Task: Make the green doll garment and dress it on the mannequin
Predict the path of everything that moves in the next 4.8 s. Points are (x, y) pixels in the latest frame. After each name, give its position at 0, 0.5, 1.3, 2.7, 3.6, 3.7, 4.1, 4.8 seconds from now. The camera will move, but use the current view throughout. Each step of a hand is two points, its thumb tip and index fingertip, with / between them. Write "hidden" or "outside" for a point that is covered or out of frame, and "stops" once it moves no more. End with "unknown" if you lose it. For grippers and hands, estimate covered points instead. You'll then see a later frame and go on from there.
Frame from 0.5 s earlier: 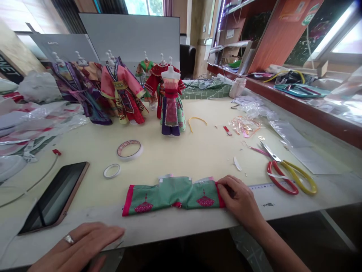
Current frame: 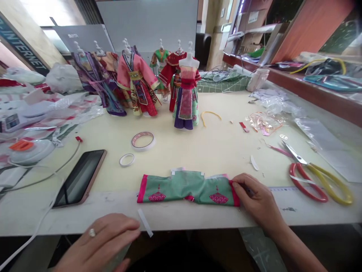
left hand: (120, 256)/(135, 234) (149, 218)/(158, 206) (170, 173)/(170, 177) (167, 182)/(166, 186) (169, 180)/(167, 183) stops
right hand: (235, 184)/(233, 188) (235, 183)/(232, 187) (234, 183)/(230, 183) (238, 191)/(238, 181) (235, 185)/(234, 177) stops

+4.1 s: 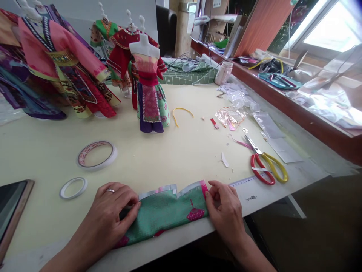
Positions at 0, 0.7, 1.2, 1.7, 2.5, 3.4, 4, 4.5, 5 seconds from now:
green doll garment with pink cuffs: (161, 212) (162, 212) (161, 213) (154, 216) stops
left hand: (138, 205)/(135, 208) (140, 204)/(136, 205) (149, 210)/(153, 195) (198, 224)/(199, 208) (202, 242)/(200, 211) (202, 236)/(200, 211) (207, 236)/(204, 209) (208, 234)/(206, 208) (201, 212)/(201, 201)
right hand: (210, 191)/(209, 184) (210, 190)/(208, 182) (209, 191)/(208, 182) (211, 189)/(210, 181) (204, 248)/(202, 209) (208, 222)/(202, 202) (211, 213)/(204, 204) (213, 199)/(206, 195) (211, 200)/(205, 191)

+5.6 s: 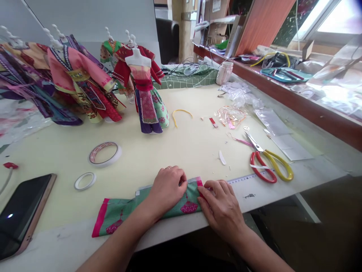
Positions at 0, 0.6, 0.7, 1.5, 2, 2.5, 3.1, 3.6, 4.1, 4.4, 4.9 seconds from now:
left hand: (184, 180)/(185, 185) (183, 178)/(186, 180) (184, 179)/(185, 183) (183, 177)/(184, 182) (183, 176)/(184, 182) (185, 178)/(185, 184) (185, 178)/(186, 184) (186, 179)/(189, 183) (190, 181)/(191, 185) (191, 180)/(194, 183) (193, 183)/(194, 187)
right hand: (202, 196)/(197, 189) (203, 198)/(198, 190) (199, 206)/(193, 198) (190, 217)/(186, 206) (194, 213)/(190, 206) (195, 212)/(191, 203) (195, 212)/(191, 204) (195, 212)/(192, 204) (195, 211)/(191, 204) (194, 211)/(191, 203) (202, 206)/(198, 197)

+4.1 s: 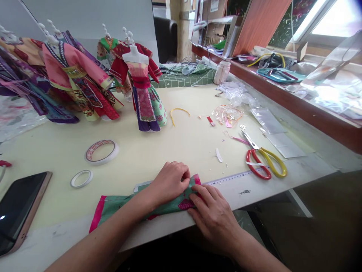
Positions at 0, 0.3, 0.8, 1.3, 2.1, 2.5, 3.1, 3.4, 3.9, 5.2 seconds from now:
right hand: (192, 207)/(189, 200) (192, 207)/(189, 199) (199, 201)/(196, 193) (199, 200)/(195, 192) stops

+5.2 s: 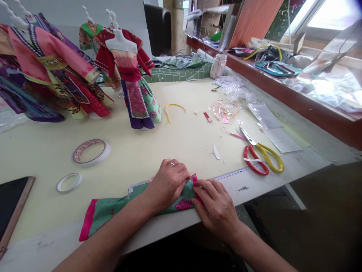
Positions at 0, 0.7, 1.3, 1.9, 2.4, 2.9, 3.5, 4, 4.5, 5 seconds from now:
left hand: (190, 178)/(189, 182) (188, 179)/(191, 183) (188, 180)/(191, 184) (188, 180)/(191, 185) (188, 180)/(190, 184) (187, 180)/(191, 184) (187, 182)/(190, 185) (185, 182)/(190, 180) (175, 182)/(176, 185) (175, 184)/(177, 185)
right hand: (196, 198)/(192, 190) (196, 198)/(191, 189) (196, 198)/(192, 190) (196, 198)/(192, 190) (200, 189)/(196, 174) (199, 189)/(194, 179) (199, 189)/(194, 180) (196, 191)/(192, 180) (197, 191)/(193, 180) unknown

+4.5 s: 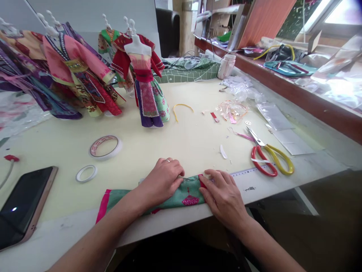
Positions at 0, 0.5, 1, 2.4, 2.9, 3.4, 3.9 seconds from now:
left hand: (182, 178)/(183, 180) (182, 180)/(184, 181) (179, 181)/(183, 183) (191, 203)/(186, 186) (170, 205)/(173, 190) (175, 209)/(177, 193) (131, 196)/(139, 187)

